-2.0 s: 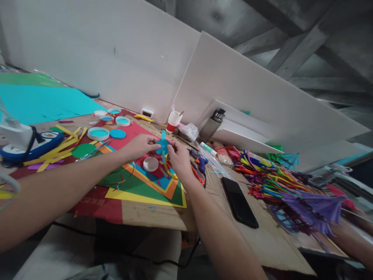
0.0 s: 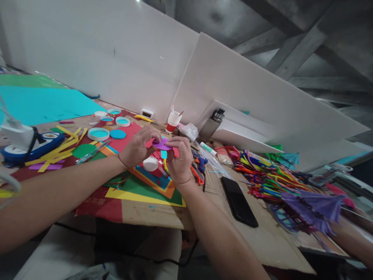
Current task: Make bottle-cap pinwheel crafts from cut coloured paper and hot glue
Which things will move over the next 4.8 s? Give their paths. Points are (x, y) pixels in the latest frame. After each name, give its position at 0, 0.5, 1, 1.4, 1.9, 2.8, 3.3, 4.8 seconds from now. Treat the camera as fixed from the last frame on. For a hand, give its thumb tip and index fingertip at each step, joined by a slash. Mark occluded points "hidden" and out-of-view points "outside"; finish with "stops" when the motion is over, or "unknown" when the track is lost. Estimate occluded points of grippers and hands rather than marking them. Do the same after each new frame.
blue paper disc with strip: (163, 145) (163, 145) (166, 145) (167, 144) (167, 144) (167, 144) (167, 144) (149, 134)
left hand: (163, 146)/(161, 144) (162, 146)/(163, 144) (162, 147)/(164, 144) (163, 145)/(165, 142) (166, 144)/(166, 142) (166, 143)/(168, 139) (167, 144)/(168, 141) (151, 130)/(149, 130)
right hand: (171, 146)/(166, 146) (169, 147)/(164, 146) (169, 146)/(167, 144) (167, 146)/(167, 143) (168, 144)/(169, 141) (167, 143)/(170, 140) (168, 144)/(171, 141) (145, 172)/(147, 155)

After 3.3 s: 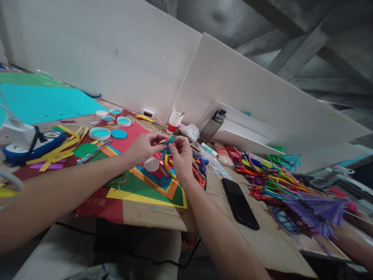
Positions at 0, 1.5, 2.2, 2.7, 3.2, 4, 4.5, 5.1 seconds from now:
blue paper disc with strip: (168, 145) (151, 134) (153, 140) (150, 137) (150, 131) (153, 137) (156, 140) (155, 137)
white bottle cap: (152, 164) (151, 164) (165, 144) (153, 165) stops
blue hot glue gun: (201, 161) (201, 161) (201, 161) (201, 161) (199, 159) (186, 139) (179, 142) (179, 142)
left hand: (169, 145)/(169, 142) (152, 130)/(150, 130) (154, 135)/(156, 136) (152, 135)/(152, 134) (153, 131)/(153, 123) (154, 139)/(154, 136) (159, 140)/(159, 139) (157, 139)/(158, 136)
right hand: (170, 144)/(173, 141) (146, 173)/(148, 155) (163, 146)/(165, 140) (153, 159)/(157, 151) (199, 165)/(201, 167) (179, 149)/(179, 144) (175, 150)/(175, 141) (175, 151)/(175, 142)

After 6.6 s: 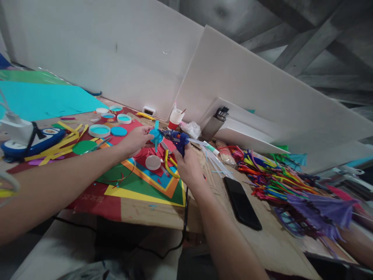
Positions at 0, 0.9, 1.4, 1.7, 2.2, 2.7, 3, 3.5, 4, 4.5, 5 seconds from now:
blue hot glue gun: (178, 138) (176, 139) (174, 140) (173, 143) (173, 142) (175, 141) (174, 142) (174, 143) (178, 140) (180, 140) (193, 135)
left hand: (159, 137)/(160, 134) (154, 130)/(158, 134) (156, 132)/(160, 134) (153, 128)/(158, 132) (155, 131)/(159, 134) (155, 131)/(159, 134) (154, 128)/(158, 131) stops
right hand: (175, 149)/(175, 141) (172, 150)/(172, 141) (170, 150)/(170, 141) (169, 153)/(169, 144) (169, 151)/(169, 142) (171, 151)/(171, 140) (169, 152)/(169, 143) (170, 153)/(170, 143) (173, 151)/(171, 143) (174, 149)/(173, 145) (189, 144)/(189, 147)

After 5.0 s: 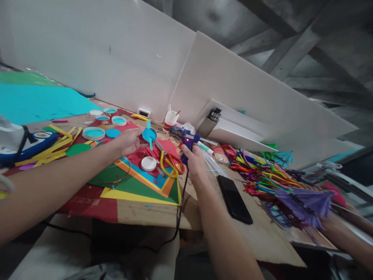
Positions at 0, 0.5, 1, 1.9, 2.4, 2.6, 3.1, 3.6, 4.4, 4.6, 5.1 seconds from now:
blue paper disc with strip: (150, 135) (150, 136) (149, 135) (149, 135) (155, 132) stops
white bottle cap: (149, 163) (149, 163) (149, 163) (156, 137) (156, 140) (155, 140) (156, 140) (156, 140) (156, 141) (157, 141) (155, 139)
blue hot glue gun: (186, 137) (196, 153) (195, 159) stops
left hand: (146, 129)/(150, 131) (146, 129)/(150, 132) (144, 128)/(147, 131) (148, 129)/(151, 133) (153, 131)/(157, 136) (153, 131)/(157, 136) (152, 131)/(157, 136) (152, 132)/(158, 135) (154, 134)/(159, 138) (153, 134)/(159, 138) (158, 139)/(160, 137)
right hand: (183, 145)/(184, 148) (196, 152)/(192, 156) (170, 150)/(171, 149) (152, 139)/(158, 129) (152, 144)/(157, 132) (151, 144)/(157, 132) (152, 144)/(156, 132) (152, 144)/(157, 132) (153, 143)/(158, 134) (152, 144)/(158, 135) (161, 139)/(165, 132)

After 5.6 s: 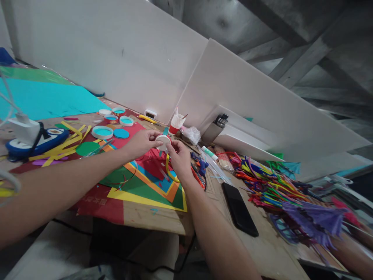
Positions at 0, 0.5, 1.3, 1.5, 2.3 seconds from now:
blue paper disc with strip: (164, 135) (166, 141) (165, 146) (165, 146) (152, 153)
white bottle cap: (163, 142) (165, 144) (164, 147) (165, 148) (154, 153)
left hand: (165, 143)/(167, 139) (167, 143)/(167, 142) (166, 143)/(164, 147) (166, 142)/(164, 147) (153, 150)/(150, 149)

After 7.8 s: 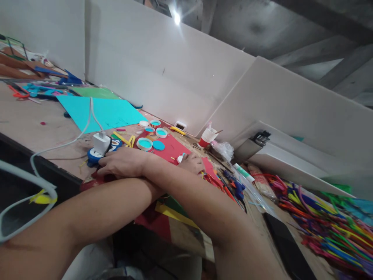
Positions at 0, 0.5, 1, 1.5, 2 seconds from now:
yellow paper strip: hidden (121, 146) (180, 140) (194, 143) (188, 138)
left hand: (202, 174)/(201, 173) (200, 172)/(198, 174) (212, 173)/(211, 171) (198, 145)/(201, 148) (188, 138)/(191, 141)
right hand: (108, 172)/(99, 177) (126, 139)/(127, 139) (214, 132)/(218, 134) (210, 159)/(211, 157) (203, 164)/(201, 160)

